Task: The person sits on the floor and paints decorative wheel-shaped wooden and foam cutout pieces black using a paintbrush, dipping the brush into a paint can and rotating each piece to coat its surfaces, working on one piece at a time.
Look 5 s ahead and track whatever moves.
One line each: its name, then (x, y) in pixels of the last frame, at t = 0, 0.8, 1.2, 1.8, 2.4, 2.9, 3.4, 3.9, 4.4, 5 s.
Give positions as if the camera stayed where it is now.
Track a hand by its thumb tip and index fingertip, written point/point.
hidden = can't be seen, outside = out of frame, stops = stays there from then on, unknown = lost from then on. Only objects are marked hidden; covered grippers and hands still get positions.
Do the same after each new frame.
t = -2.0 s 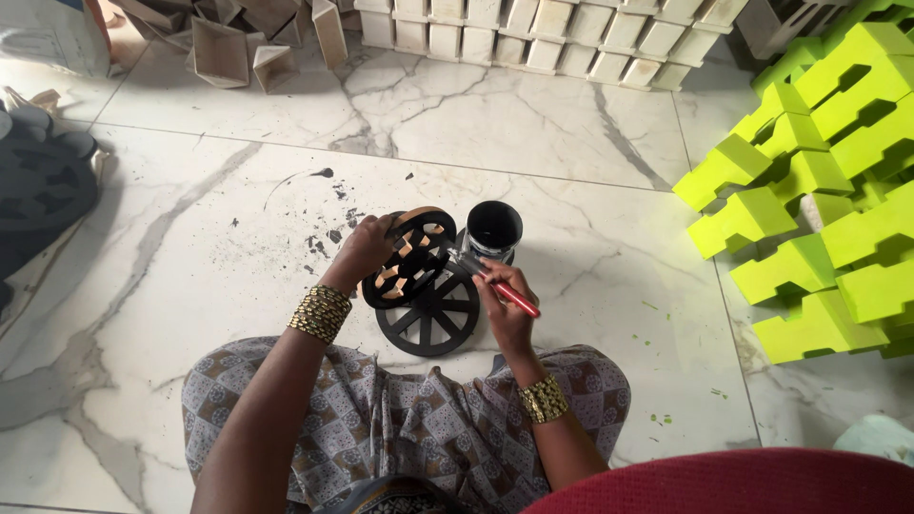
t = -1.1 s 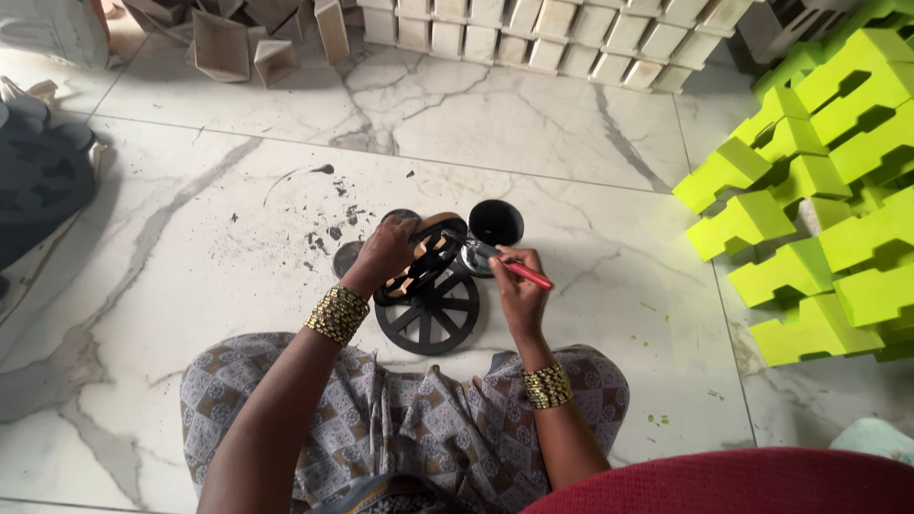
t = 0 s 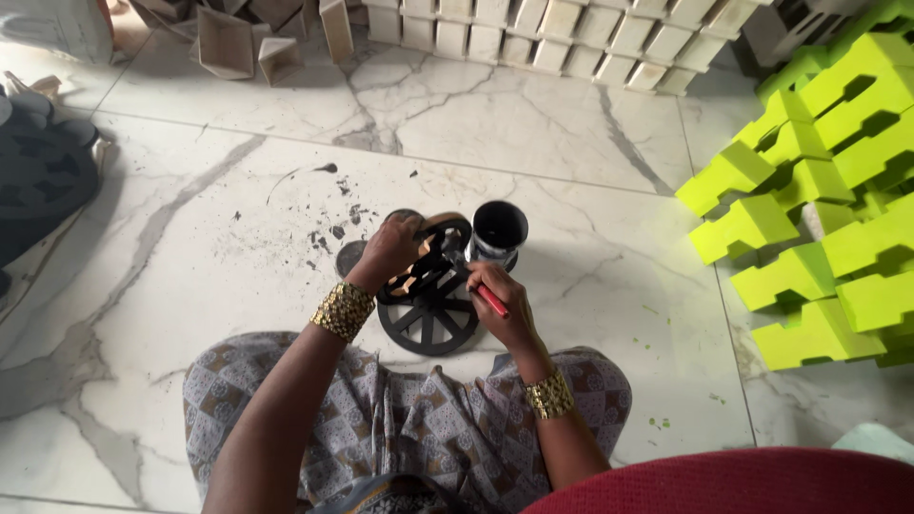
red-handled paintbrush: (477, 286) (533, 245) (527, 245) (531, 250) (575, 258) (581, 256) (514, 265) (518, 267) (498, 272) (504, 271)
black wooden cutout wheel with bare edges: (423, 258) (409, 262) (414, 273) (416, 281) (428, 273) stops
left hand: (421, 243)/(421, 223) (395, 256)/(386, 220) (396, 296)/(389, 236) (398, 284)/(401, 244) (405, 278)/(411, 240) (401, 256)/(410, 220) (397, 257)/(407, 223) (400, 263)/(412, 227) stops
right hand: (471, 286)/(476, 284) (523, 246)/(531, 245) (518, 244)/(526, 244) (522, 247)/(531, 246) (586, 250)/(597, 255) (591, 250)/(594, 257) (510, 262)/(522, 263) (511, 265)/(523, 266) (487, 274)/(494, 271) (491, 273)/(500, 270)

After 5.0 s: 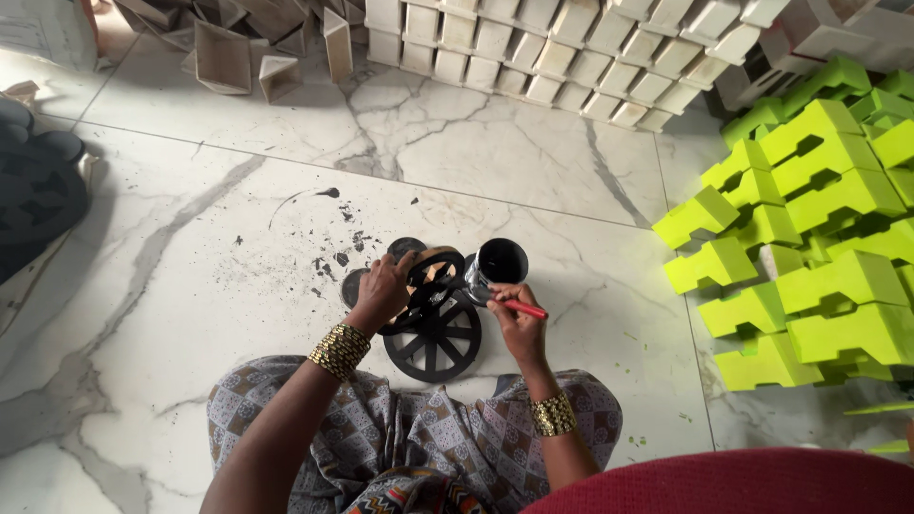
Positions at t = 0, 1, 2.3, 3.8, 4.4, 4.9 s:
red-handled paintbrush: (501, 301) (503, 298) (525, 296) (486, 306) (477, 303) (479, 310)
black wooden cutout wheel with bare edges: (423, 290) (423, 292) (380, 292) (393, 289) stops
left hand: (401, 284)/(413, 251) (392, 292)/(403, 259) (349, 289)/(343, 264) (342, 298)/(331, 296) (355, 292)/(344, 292) (349, 283)/(335, 287)
right hand: (488, 302)/(498, 300) (501, 296)/(513, 295) (533, 299)/(547, 296) (477, 310)/(485, 308) (470, 306)/(476, 304) (471, 313)/(477, 310)

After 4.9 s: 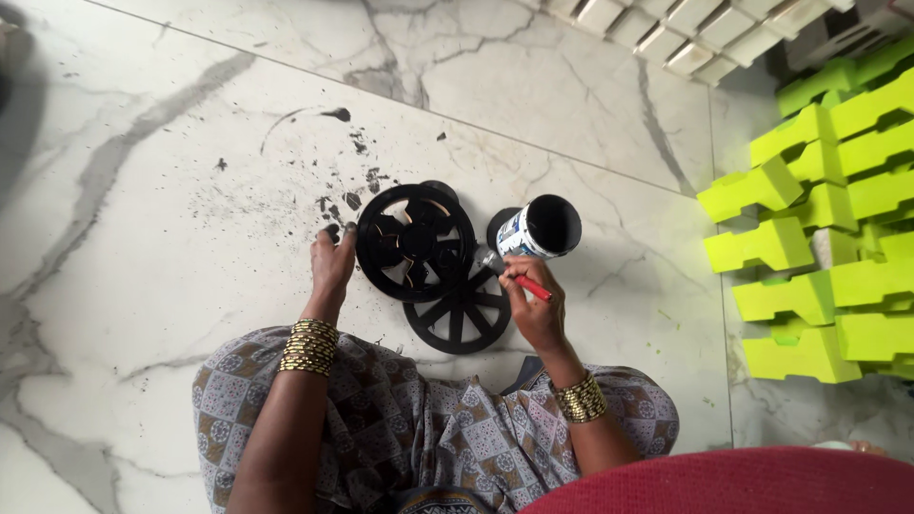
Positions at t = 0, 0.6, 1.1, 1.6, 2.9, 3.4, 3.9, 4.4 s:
red-handled paintbrush: (513, 274) (515, 274) (473, 304) (466, 292) (472, 286) (443, 251) (615, 244) (558, 243)
left hand: (352, 226)/(334, 227) (350, 237)/(349, 241) (350, 236)/(346, 239) (346, 221)/(348, 229) (344, 201)/(354, 209) (340, 204)/(349, 211) (328, 224)/(330, 233) (306, 233)/(307, 235)
right hand: (503, 277)/(511, 274) (505, 276)/(514, 275) (467, 307)/(474, 302) (456, 293)/(468, 288) (460, 291)/(472, 281) (434, 255)/(445, 248) (610, 239)/(631, 236) (545, 239)/(557, 237)

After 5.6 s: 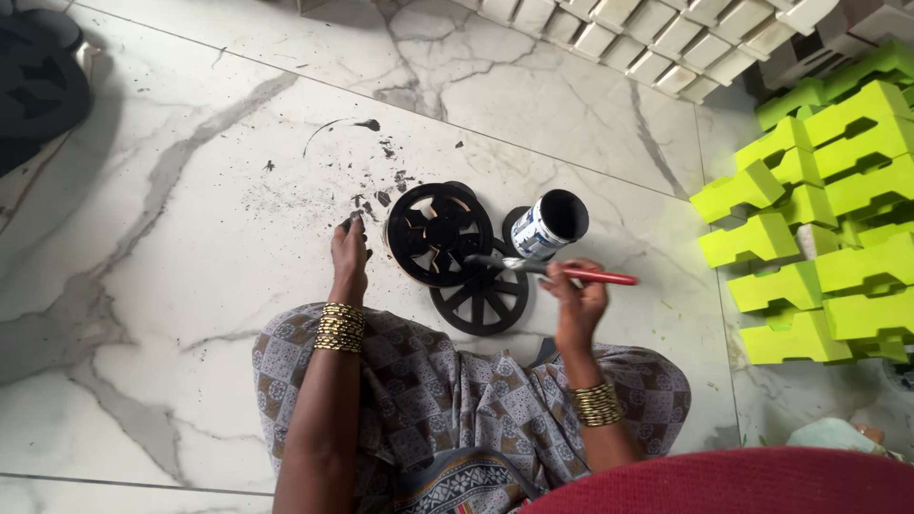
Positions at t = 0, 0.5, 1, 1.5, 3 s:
red-handled paintbrush: (550, 270) (490, 283) (464, 273) (511, 279) (437, 225)
right hand: (558, 268)/(567, 266) (485, 284)/(496, 276) (457, 276)/(467, 269) (506, 280)/(515, 274) (428, 227)/(440, 219)

